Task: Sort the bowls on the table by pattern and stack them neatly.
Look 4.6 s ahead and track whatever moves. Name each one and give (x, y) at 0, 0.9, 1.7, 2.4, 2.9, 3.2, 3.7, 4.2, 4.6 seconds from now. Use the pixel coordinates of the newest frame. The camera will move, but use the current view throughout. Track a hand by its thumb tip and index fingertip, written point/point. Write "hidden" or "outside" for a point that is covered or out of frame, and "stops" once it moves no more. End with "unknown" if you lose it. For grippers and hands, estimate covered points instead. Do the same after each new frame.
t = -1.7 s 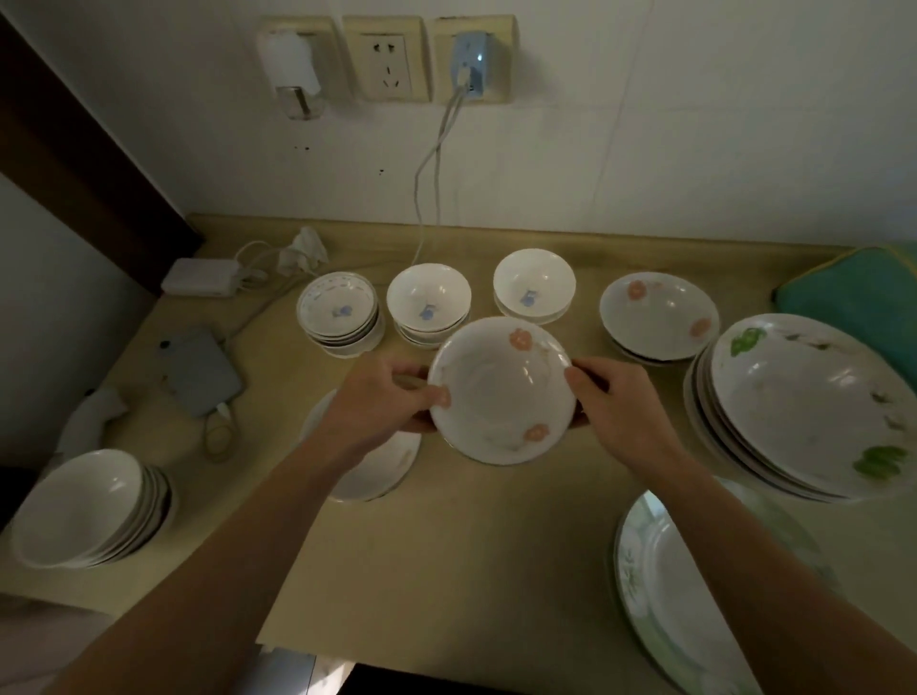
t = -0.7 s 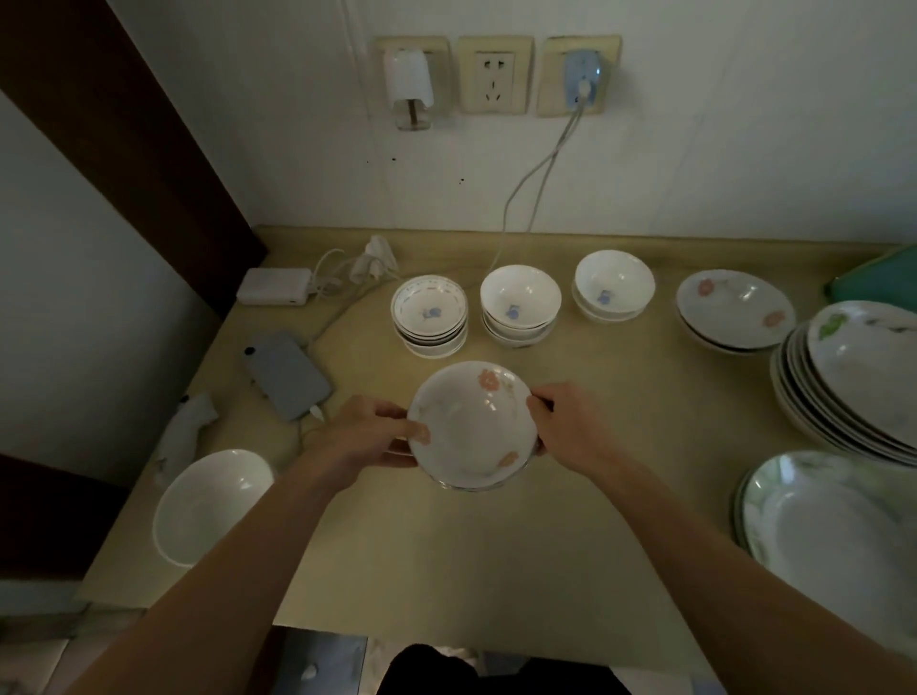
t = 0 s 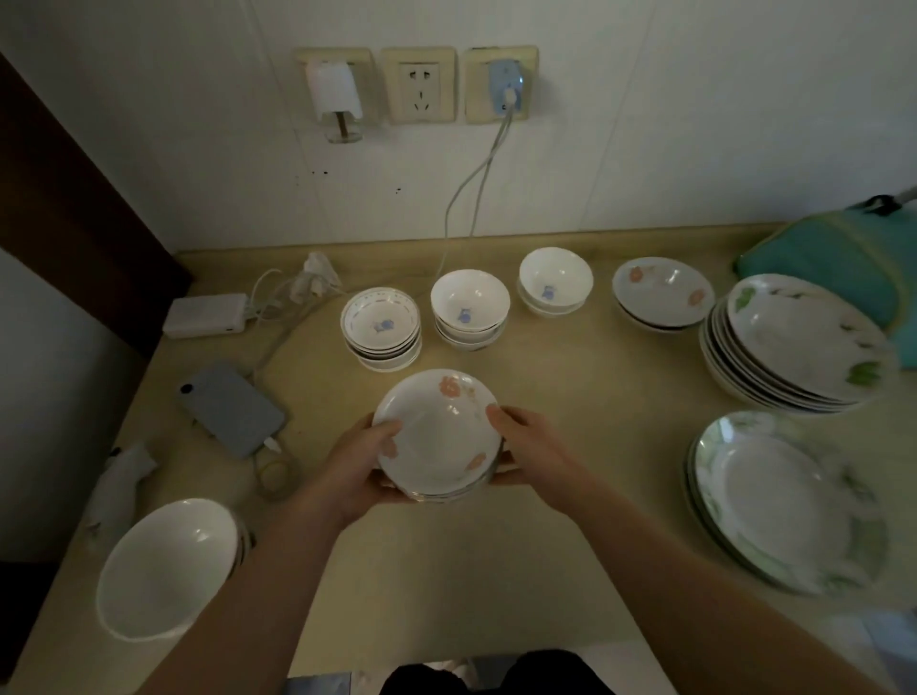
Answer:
white bowl with orange flowers: (437, 430) (597, 433) (691, 429) (734, 445) (759, 457) stops
stack of white flowered bowls: (438, 493) (585, 492) (669, 489) (712, 504) (736, 516) stops
stack of green-rimmed plates: (785, 502) (785, 502) (898, 502) outside outside outside stops
left hand: (400, 426)/(405, 415) (556, 449)/(564, 417) (646, 438)/(652, 410) (685, 456)/(696, 426) (708, 464)/(718, 434) (716, 456)/(714, 434) (647, 341)/(632, 347) (641, 315)/(629, 311) (632, 315)/(618, 306)
right hand: (488, 407)/(477, 414) (684, 510)/(674, 501) outside/(915, 587) (910, 544)/(889, 546) outside outside (910, 403)/(909, 397) (819, 399)/(895, 350) (825, 395)/(896, 346)

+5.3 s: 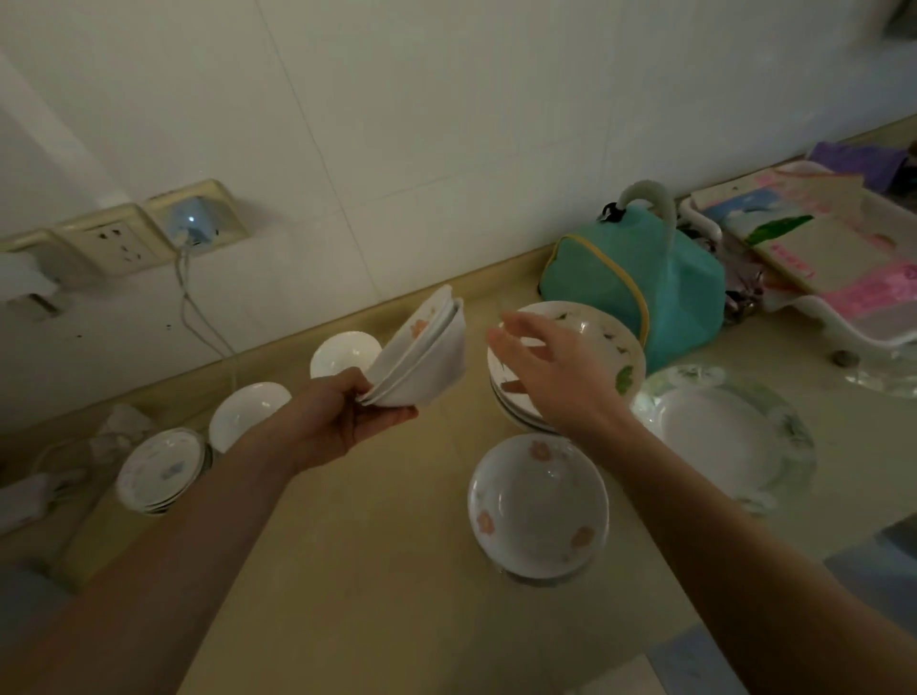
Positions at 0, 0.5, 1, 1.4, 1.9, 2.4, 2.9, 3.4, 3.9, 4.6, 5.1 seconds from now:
pair of nested bowls with orange flowers: (418, 351) (452, 384) (526, 488) (536, 500) stops
stack of plain white bowls: hidden hidden hidden hidden hidden outside outside outside outside (391, 441) (403, 426)
left hand: (376, 394)/(380, 386) (408, 413)/(416, 401) (481, 520)/(491, 490) (491, 532)/(476, 488) (487, 525)/(467, 488) (314, 527)/(310, 520) outside outside outside (361, 446)/(371, 435) (376, 430)/(381, 417)
right hand: (493, 325)/(502, 313) (518, 392)/(510, 394) (584, 504)/(583, 489) (596, 517)/(593, 503) (593, 520)/(594, 496) (391, 487)/(390, 468) outside outside (112, 663)/(103, 665) (427, 422)/(425, 431) (440, 414)/(436, 414)

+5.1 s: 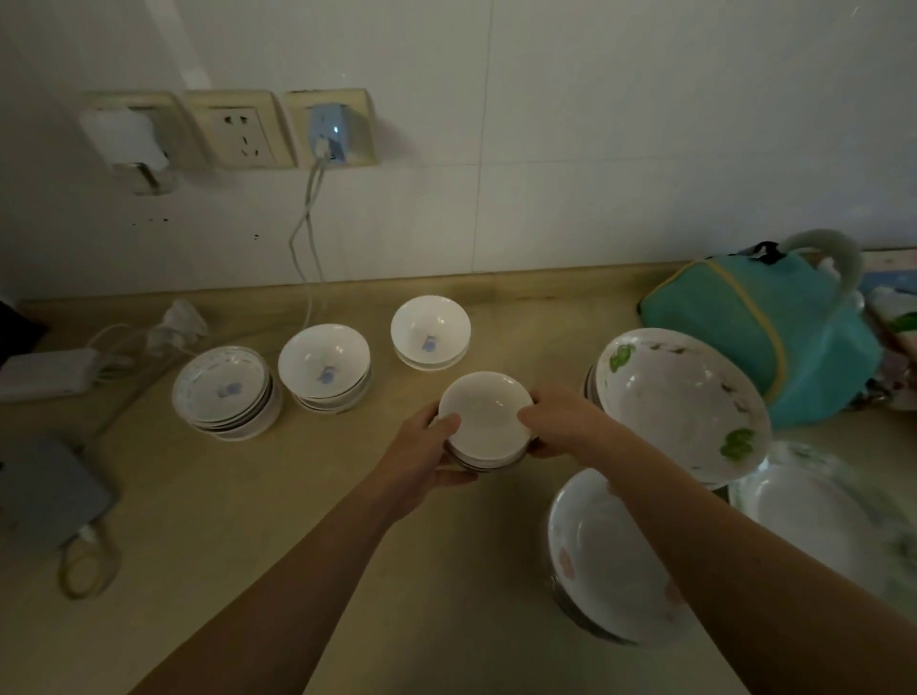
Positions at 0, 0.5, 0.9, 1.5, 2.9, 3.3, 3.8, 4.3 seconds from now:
stack of plain white bowls: (486, 418) (529, 404) stops
small white bowl with blue motif: (430, 330) (430, 330) (430, 329) (414, 363) (353, 454) (358, 455) (338, 424) (362, 511)
small white bowl with blue motif: (324, 361) (324, 361) (324, 361) (317, 376) (159, 509) stops
left hand: (458, 415)/(463, 400) (507, 393)/(492, 386) (322, 399)/(330, 417) (305, 413)/(305, 388) (198, 495)/(143, 430) (353, 524)/(335, 400) (356, 489)/(312, 396) (299, 528)/(263, 459)
right hand: (529, 417)/(518, 414) (506, 327)/(508, 305) (462, 304)/(457, 311) (442, 353)/(426, 329) (378, 484)/(381, 430) (388, 471)/(388, 432) (386, 401)/(377, 425) (395, 493)/(382, 494)

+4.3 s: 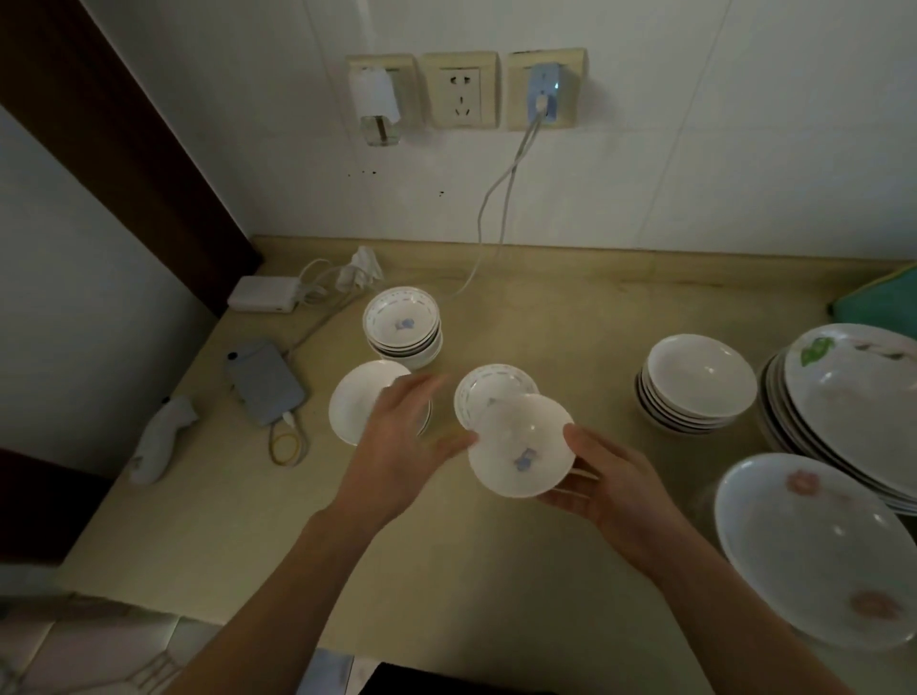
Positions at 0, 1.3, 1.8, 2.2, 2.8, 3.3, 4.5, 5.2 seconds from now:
small white bowl with blue motif: (521, 446) (489, 502) (489, 507) (489, 507) (489, 507) hidden hidden hidden
small white bowl with blue motif: (371, 400) (369, 379) (343, 367) (344, 367) (442, 376) (475, 461) (490, 492) (491, 495)
small plain white bowl: hidden (384, 414) (375, 409) (381, 404) (478, 454) (494, 515) hidden hidden
small saucer with patterned rim and blue motif: hidden hidden hidden hidden (383, 435) (383, 435) (383, 435) (375, 405)
left hand: (476, 442)/(449, 379) (359, 397)/(361, 386) (336, 392)/(336, 380) (340, 392)/(340, 376) (422, 393)/(430, 383) (473, 496)/(477, 482) (488, 552)/(489, 535) (418, 433)/(414, 435)
right hand: (566, 431)/(545, 433) (533, 493)/(522, 497) (401, 383)/(409, 393) (422, 388)/(424, 402) (535, 439)/(529, 456) (542, 490)/(539, 518) (541, 484)/(535, 487) (528, 383)/(539, 378)

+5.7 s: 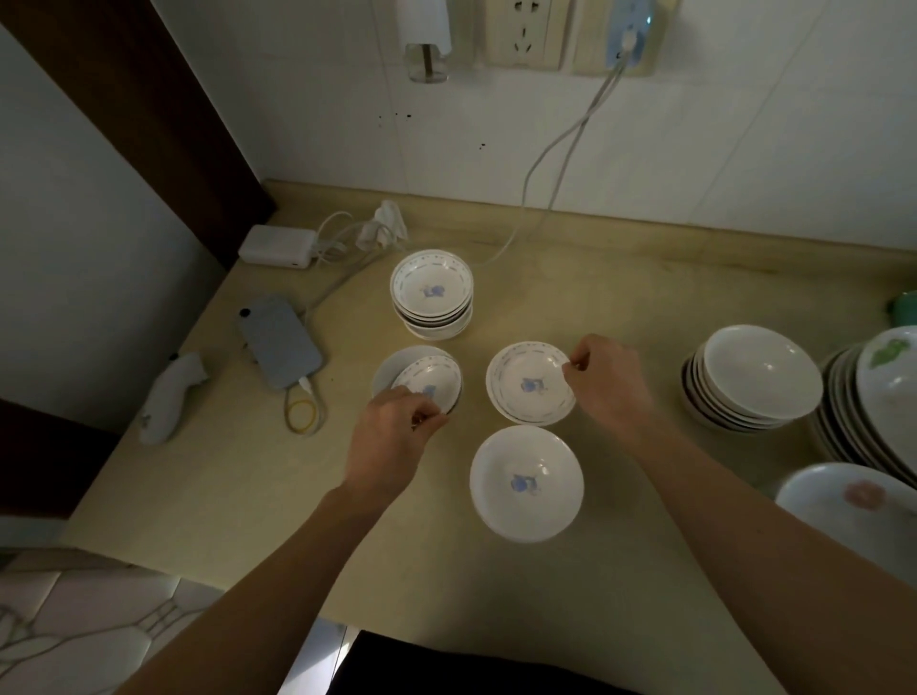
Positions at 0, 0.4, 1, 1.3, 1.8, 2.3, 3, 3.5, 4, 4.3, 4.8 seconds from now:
small saucer with patterned rim and blue motif: (532, 381) (542, 367) (493, 381) (491, 359) (478, 376) (416, 434) (412, 497) (409, 508) stops
small saucer with patterned rim and blue motif: (427, 384) (425, 366) (486, 375) (484, 348) (479, 368) (415, 431) (411, 495) (409, 504) stops
small plain greyish-white bowl: (400, 371) (400, 371) (400, 371) (400, 371) (400, 371) (400, 371) (400, 371) (400, 371) (420, 391) (435, 371) (528, 362)
small white bowl with blue motif: hidden (535, 375) (535, 375) (535, 375) (535, 375) (535, 375) (535, 375) (535, 375) (533, 382) (531, 384) (545, 400)
left hand: (442, 421)/(435, 417) (418, 384)/(418, 383) (476, 412)/(472, 412) (465, 368)/(463, 337) (436, 360)/(466, 353) (374, 432)/(390, 402) (372, 493)/(398, 471) (375, 425)/(360, 411) (383, 412)/(387, 391) (401, 403)/(410, 388) (471, 377)/(485, 353)
right hand: (574, 366)/(574, 368) (580, 355)/(578, 360) (530, 373)/(535, 383) (533, 354)/(537, 360) (531, 365)/(519, 369) (582, 422)/(573, 424) (555, 491)/(550, 481) (568, 475)/(561, 475) (571, 390)/(564, 382) (574, 398)/(560, 384) (574, 386)/(559, 382)

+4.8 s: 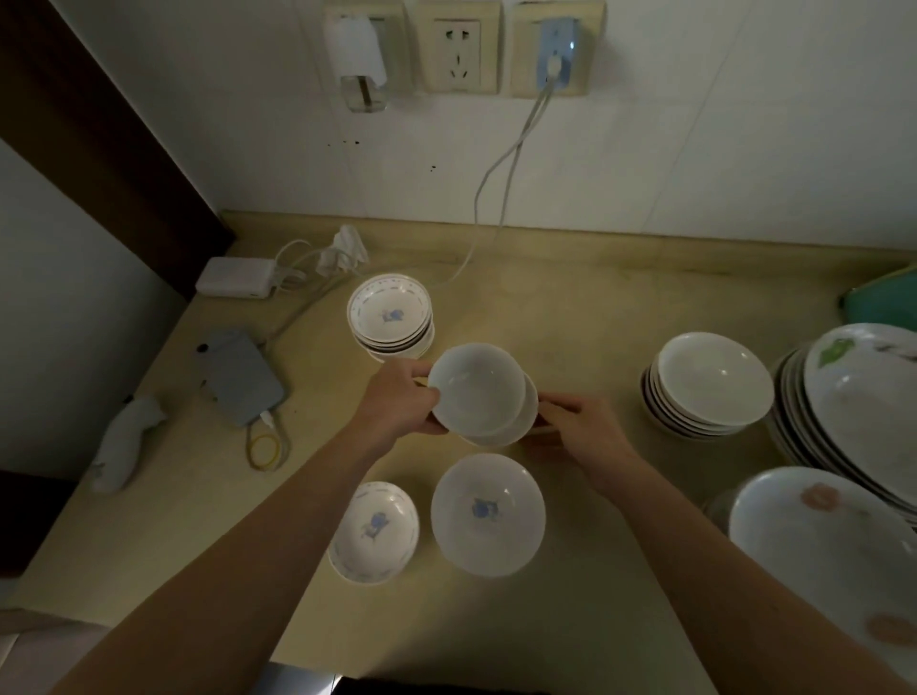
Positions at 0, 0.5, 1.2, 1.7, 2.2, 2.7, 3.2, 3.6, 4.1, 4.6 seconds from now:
small plain greyish-white bowl: (476, 388) (486, 396) (496, 387) (486, 482) (489, 518) (490, 515) (487, 455) (476, 424) stops
small white bowl with blue motif: (509, 418) (489, 425) (496, 412) (488, 509) (490, 538) (490, 537) (486, 486) (478, 462) hidden hidden
left hand: (431, 402)/(446, 376) (438, 400)/(450, 378) (459, 394)/(466, 376) (438, 469)/(445, 479) (442, 513)/(434, 505) (450, 510)/(456, 494) (449, 445)/(458, 433) (441, 409)/(429, 382) (615, 367)/(609, 369) (682, 378)/(670, 378)
right hand: (535, 404)/(519, 401) (527, 399)/(521, 396) (543, 389)/(529, 387) (548, 467)/(537, 483) (551, 499)/(548, 517) (528, 510)/(523, 504) (525, 457)/(517, 453) (544, 428)/(549, 419) (679, 360)/(712, 311) (711, 338)/(696, 343)

